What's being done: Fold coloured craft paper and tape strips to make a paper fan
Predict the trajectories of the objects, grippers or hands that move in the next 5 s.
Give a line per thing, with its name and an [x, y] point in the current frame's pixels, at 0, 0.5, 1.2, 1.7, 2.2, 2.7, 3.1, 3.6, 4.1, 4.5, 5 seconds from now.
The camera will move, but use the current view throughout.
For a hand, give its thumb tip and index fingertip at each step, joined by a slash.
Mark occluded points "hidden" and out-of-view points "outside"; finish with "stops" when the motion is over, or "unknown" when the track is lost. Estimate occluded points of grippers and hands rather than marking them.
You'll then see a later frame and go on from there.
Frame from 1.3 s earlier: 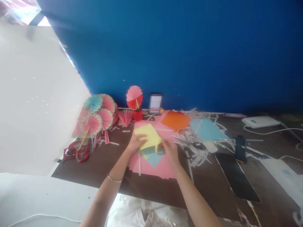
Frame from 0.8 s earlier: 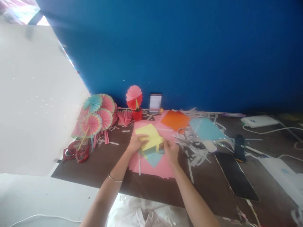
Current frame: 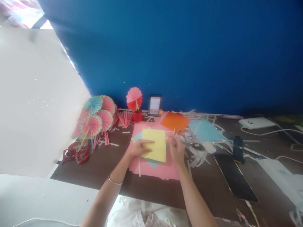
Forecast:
yellow paper sheet: [154, 144] [150, 155] [148, 161] [147, 162] [148, 161] [152, 163] [150, 161] [152, 162] stops
right hand: [171, 139]/[170, 135] [161, 141]/[159, 142] [156, 144]/[155, 145] stops

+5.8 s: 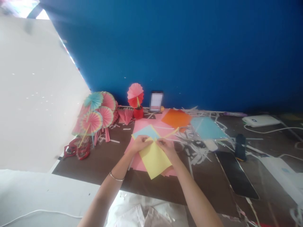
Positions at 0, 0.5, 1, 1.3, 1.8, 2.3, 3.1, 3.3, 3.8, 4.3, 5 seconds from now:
yellow paper sheet: [155, 159] [155, 149] [155, 146] [154, 146] [155, 146] [155, 146] [156, 145] [156, 145] [156, 145] [154, 144] [153, 144]
left hand: [152, 141]/[152, 142] [150, 137]/[146, 128] [151, 140]/[153, 137] [152, 139]/[153, 138] [152, 139]/[153, 138] [151, 139]/[152, 138] [152, 140]/[154, 137] [152, 140]/[154, 137] [152, 140]/[154, 137] [150, 138]/[151, 135] [150, 137]/[149, 135]
right hand: [156, 142]/[156, 143] [162, 138]/[161, 138] [164, 138]/[163, 138] [164, 138]/[163, 139] [165, 138]/[163, 139] [165, 138]/[163, 139] [165, 138]/[164, 139] [165, 138]/[163, 139] [164, 138]/[162, 140] [163, 138]/[162, 138] [163, 138]/[162, 138]

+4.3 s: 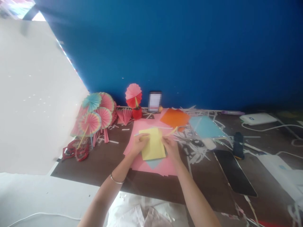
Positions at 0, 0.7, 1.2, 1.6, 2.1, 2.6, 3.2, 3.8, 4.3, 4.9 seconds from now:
yellow paper sheet: [152, 144] [152, 144] [152, 144] [151, 143] [150, 140] [151, 140] [151, 140] [149, 138] [151, 136] [149, 133]
narrow yellow paper strip: [161, 136] [160, 136] [160, 137] [160, 138] [160, 141] [162, 139] [160, 141] [160, 143] [162, 143] [157, 143]

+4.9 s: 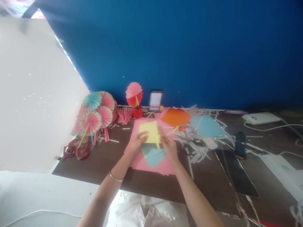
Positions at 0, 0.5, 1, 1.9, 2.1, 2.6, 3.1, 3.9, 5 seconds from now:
yellow paper sheet: [150, 132] [149, 130] [150, 130] [150, 130] [150, 130] [141, 128] [135, 129] stops
narrow yellow paper strip: [158, 142] [160, 141] [162, 141] [163, 140] [163, 140] [163, 140] [151, 149] [152, 153] [151, 148]
left hand: [148, 136]/[147, 132] [149, 136]/[148, 132] [149, 136]/[149, 132] [150, 137]/[150, 133] [149, 137]/[150, 133] [141, 134]/[141, 127] [156, 142]/[157, 140] [156, 141]/[157, 146] [154, 142]/[154, 146]
right hand: [160, 138]/[159, 136] [160, 139]/[158, 136] [160, 139]/[159, 137] [162, 138]/[160, 137] [164, 137]/[162, 138] [166, 136]/[164, 138] [157, 140]/[157, 139] [158, 141]/[157, 141] [157, 143]/[153, 142]

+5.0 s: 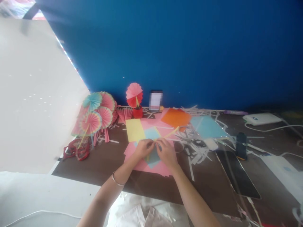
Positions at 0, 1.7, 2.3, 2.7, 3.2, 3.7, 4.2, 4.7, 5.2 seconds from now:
narrow yellow paper strip: [151, 149] [155, 149] [155, 144] [157, 147] [157, 145] [155, 143] [156, 144] [158, 141] [155, 134]
left hand: [154, 143]/[155, 147] [150, 136]/[153, 140] [152, 138]/[156, 142] [156, 143]/[157, 143] [158, 146]/[156, 147] [155, 142]/[156, 139] [157, 144]/[158, 140] [156, 144]/[158, 140] [155, 142]/[154, 135]
right hand: [157, 143]/[153, 143] [162, 141]/[160, 139] unknown

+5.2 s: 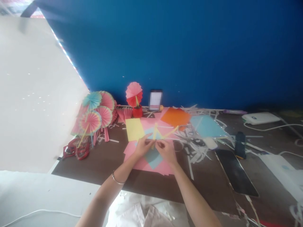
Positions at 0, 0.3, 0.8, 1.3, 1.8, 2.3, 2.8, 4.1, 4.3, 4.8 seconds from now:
narrow yellow paper strip: [172, 131] [172, 131] [172, 131] [172, 131] [172, 131] [167, 134] [162, 131] [160, 136] [159, 138] [156, 141]
narrow yellow paper strip: [155, 133] [153, 132] [149, 131] [152, 134] [146, 129] [145, 128] hidden [141, 131] stops
left hand: [155, 141]/[154, 134] [155, 141]/[154, 133] [151, 137]/[147, 128] [153, 138]/[154, 139] [148, 135]/[148, 132] [145, 136]/[146, 132] unknown
right hand: [157, 143]/[155, 147] [156, 142]/[158, 147] [157, 140]/[156, 143] [154, 143]/[154, 146] [174, 137]/[173, 134] [163, 141]/[159, 140] [162, 143]/[157, 142] [156, 148]/[150, 146] [154, 149]/[151, 145] [186, 136]/[185, 136]

